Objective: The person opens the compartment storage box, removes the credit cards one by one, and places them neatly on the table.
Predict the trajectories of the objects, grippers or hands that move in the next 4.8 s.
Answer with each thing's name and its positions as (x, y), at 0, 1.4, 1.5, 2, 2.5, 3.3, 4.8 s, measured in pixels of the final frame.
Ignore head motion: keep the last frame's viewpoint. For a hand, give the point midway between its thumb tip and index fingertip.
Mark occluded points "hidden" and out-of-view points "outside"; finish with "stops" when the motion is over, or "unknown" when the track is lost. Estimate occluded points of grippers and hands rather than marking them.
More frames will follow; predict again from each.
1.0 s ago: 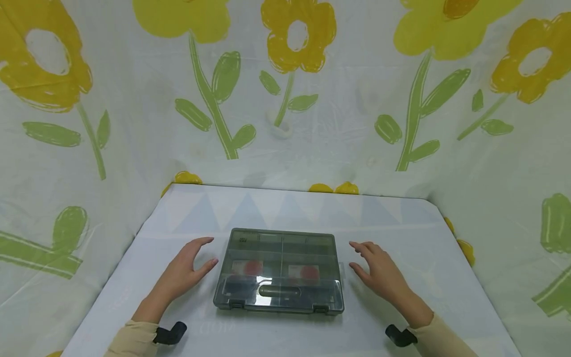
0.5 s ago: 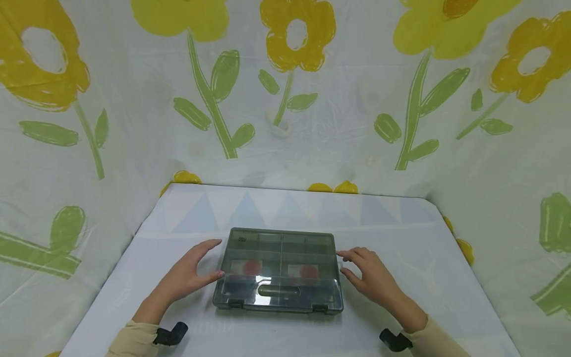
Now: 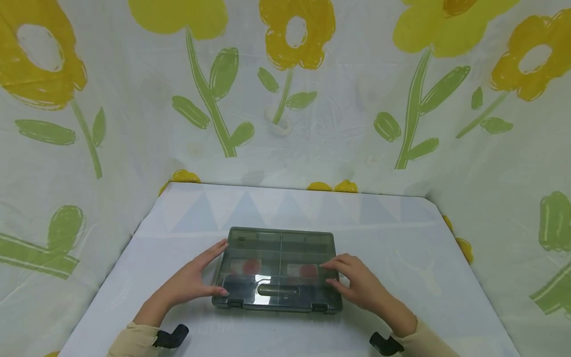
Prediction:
left hand: (225, 269) (229, 282) stops
right hand: (322, 277) (315, 314) (315, 315) (316, 317) (316, 322) (312, 322) (269, 302)

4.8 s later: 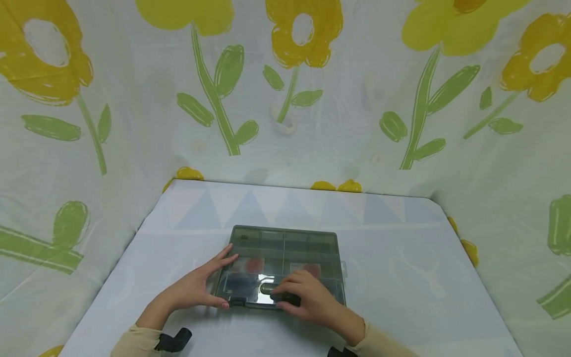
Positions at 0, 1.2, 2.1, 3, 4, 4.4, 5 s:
right hand: (271, 302) (233, 308) (233, 311) (233, 319) (234, 314) (249, 307) (272, 303)

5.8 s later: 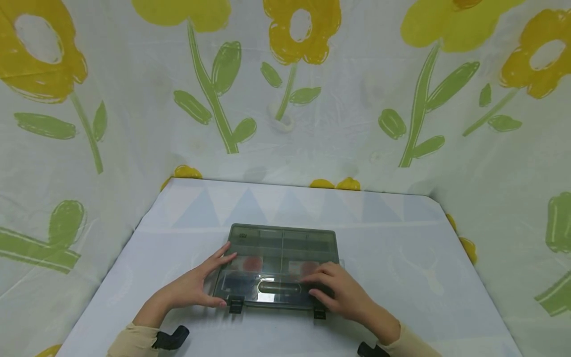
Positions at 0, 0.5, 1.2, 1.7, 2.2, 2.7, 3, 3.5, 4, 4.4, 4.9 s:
left hand: (229, 279) (228, 278) (227, 279) (225, 278) (226, 277) (225, 275) (224, 270) (220, 259) (218, 248) (218, 237) (216, 221)
right hand: (305, 289) (329, 284) (334, 296) (335, 291) (335, 289) (337, 286) (339, 280) (343, 269) (346, 258) (347, 248) (348, 233)

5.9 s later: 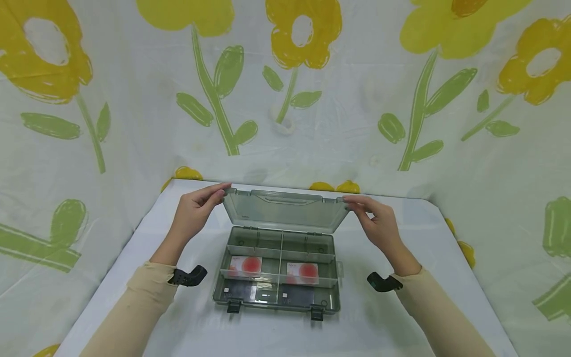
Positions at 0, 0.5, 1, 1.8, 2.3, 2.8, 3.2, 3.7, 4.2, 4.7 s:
left hand: (224, 190) (229, 187) (229, 185) (234, 198) (235, 203) (236, 208) (237, 210) (238, 214) stops
right hand: (347, 203) (344, 194) (344, 190) (337, 205) (334, 210) (331, 214) (328, 217) (327, 221) stops

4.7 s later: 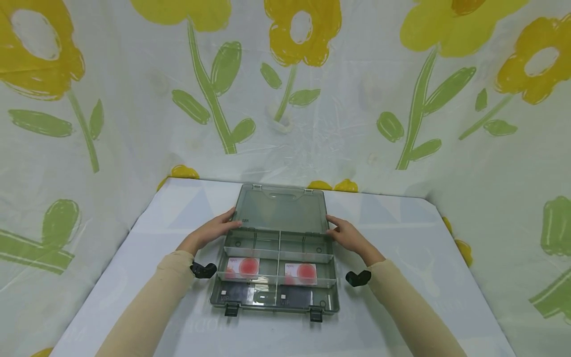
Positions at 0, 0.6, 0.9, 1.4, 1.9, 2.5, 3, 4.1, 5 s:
left hand: (235, 215) (232, 219) (231, 224) (228, 232) (227, 243) unknown
right hand: (325, 224) (326, 226) (327, 229) (329, 232) (332, 236) (331, 244) (325, 251) (310, 265) (302, 269)

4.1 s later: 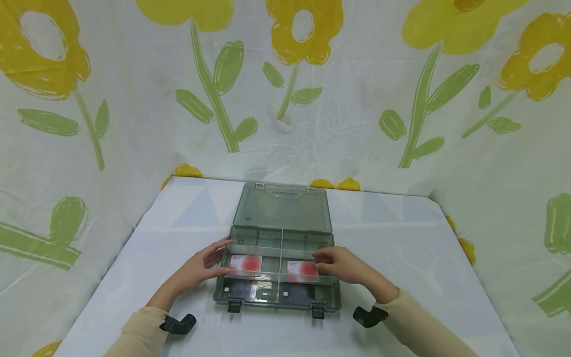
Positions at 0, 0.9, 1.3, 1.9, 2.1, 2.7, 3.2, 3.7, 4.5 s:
right hand: (312, 263) (304, 267) (305, 266) (306, 266) (306, 266) (308, 264) (309, 261) (307, 258) (298, 255)

